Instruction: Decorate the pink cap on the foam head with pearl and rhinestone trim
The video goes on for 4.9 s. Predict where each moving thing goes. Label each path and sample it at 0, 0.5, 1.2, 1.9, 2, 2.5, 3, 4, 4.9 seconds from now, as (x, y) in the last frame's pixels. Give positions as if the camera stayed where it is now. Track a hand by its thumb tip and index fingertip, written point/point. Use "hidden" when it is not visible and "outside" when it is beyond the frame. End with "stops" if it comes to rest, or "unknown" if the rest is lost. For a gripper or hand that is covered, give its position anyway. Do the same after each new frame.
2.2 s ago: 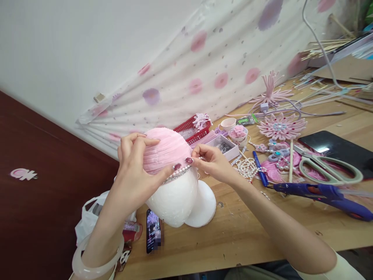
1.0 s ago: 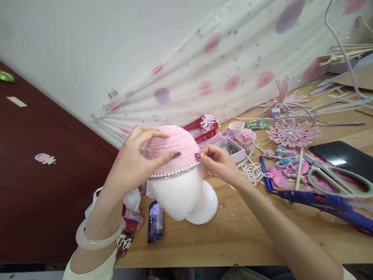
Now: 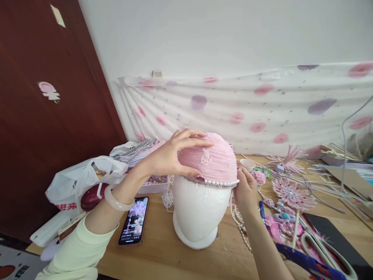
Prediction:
white foam mannequin head with pink cap: (203, 189) (203, 190) (201, 185) (211, 189) (209, 189) (209, 190) (212, 190) (206, 188) (197, 190)
white pearl strand: (234, 184) (234, 184) (226, 178) (206, 184) (204, 185) (200, 189) (198, 187) (215, 189) (234, 195)
left hand: (202, 177)/(214, 147) (210, 179)/(211, 148) (217, 158)/(203, 144) (212, 172)/(214, 142) (213, 175)/(213, 143) (211, 177)/(213, 143) (218, 176)/(216, 144) (210, 174)/(215, 145) (172, 139)/(190, 132)
right hand: (233, 168)/(232, 177) (232, 168)/(235, 180) (242, 171)/(241, 187) (225, 193)/(227, 195) (225, 194)/(226, 196) (224, 194)/(225, 197) (225, 194)/(226, 199) (226, 192)/(227, 199) (225, 197)/(229, 201)

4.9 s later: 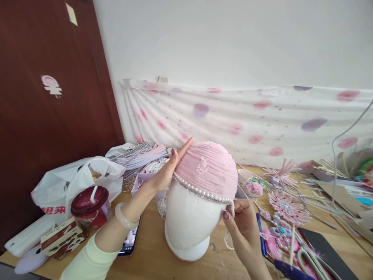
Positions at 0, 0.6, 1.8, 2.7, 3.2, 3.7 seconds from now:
white foam mannequin head with pink cap: (200, 198) (197, 196) (195, 187) (202, 192) (200, 192) (198, 192)
white pearl strand: (233, 205) (227, 215) (220, 224) stops
blue hot glue gun: (297, 274) (297, 274) outside outside hidden hidden
left hand: (179, 145)/(194, 138) (196, 239)/(166, 197) (196, 235)/(165, 194) (204, 226)/(169, 189) unknown
right hand: (227, 207)/(231, 212) (228, 226)/(218, 241) outside outside/(286, 278) unknown

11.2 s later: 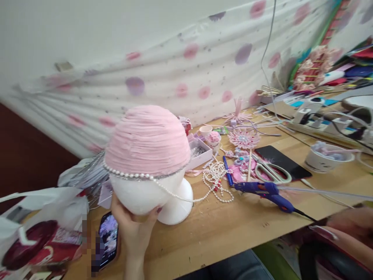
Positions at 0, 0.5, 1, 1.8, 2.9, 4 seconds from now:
white foam mannequin head with pink cap: (149, 167) (154, 167) (152, 167) (148, 171) (147, 181) (161, 166)
white pearl strand: (191, 201) (178, 191) (192, 173) (188, 164) (179, 156) (199, 165)
left hand: (160, 203)/(117, 186) (159, 198)/(119, 182) (160, 200)/(118, 185) (148, 205)/(114, 185) (131, 200)/(114, 182) (139, 197)/(130, 169)

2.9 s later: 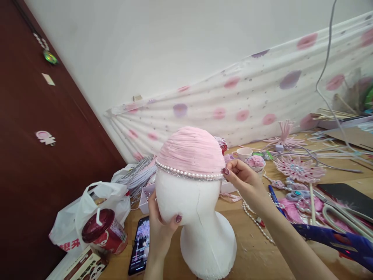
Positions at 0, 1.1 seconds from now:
white foam mannequin head with pink cap: (191, 194) (203, 183)
white pearl strand: (221, 176) (243, 191)
left hand: (181, 209)/(161, 188) (186, 208)/(172, 180)
right hand: (224, 168)/(227, 175) (237, 178)/(244, 186)

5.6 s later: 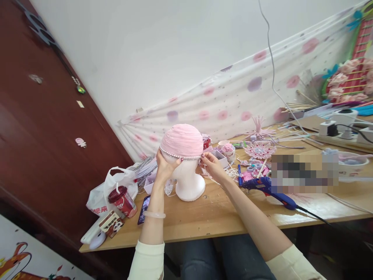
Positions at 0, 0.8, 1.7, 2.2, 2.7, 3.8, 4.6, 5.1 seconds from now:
white pearl strand: hidden (199, 158) (198, 157) (198, 158) hidden (200, 159) (210, 178) (209, 175)
left hand: (182, 159)/(162, 146) (183, 160)/(159, 147) (185, 160)/(157, 147) (187, 160)/(160, 144) (188, 159)/(162, 145) (185, 169)/(184, 167) (211, 187)/(207, 197) (199, 169)/(202, 173)

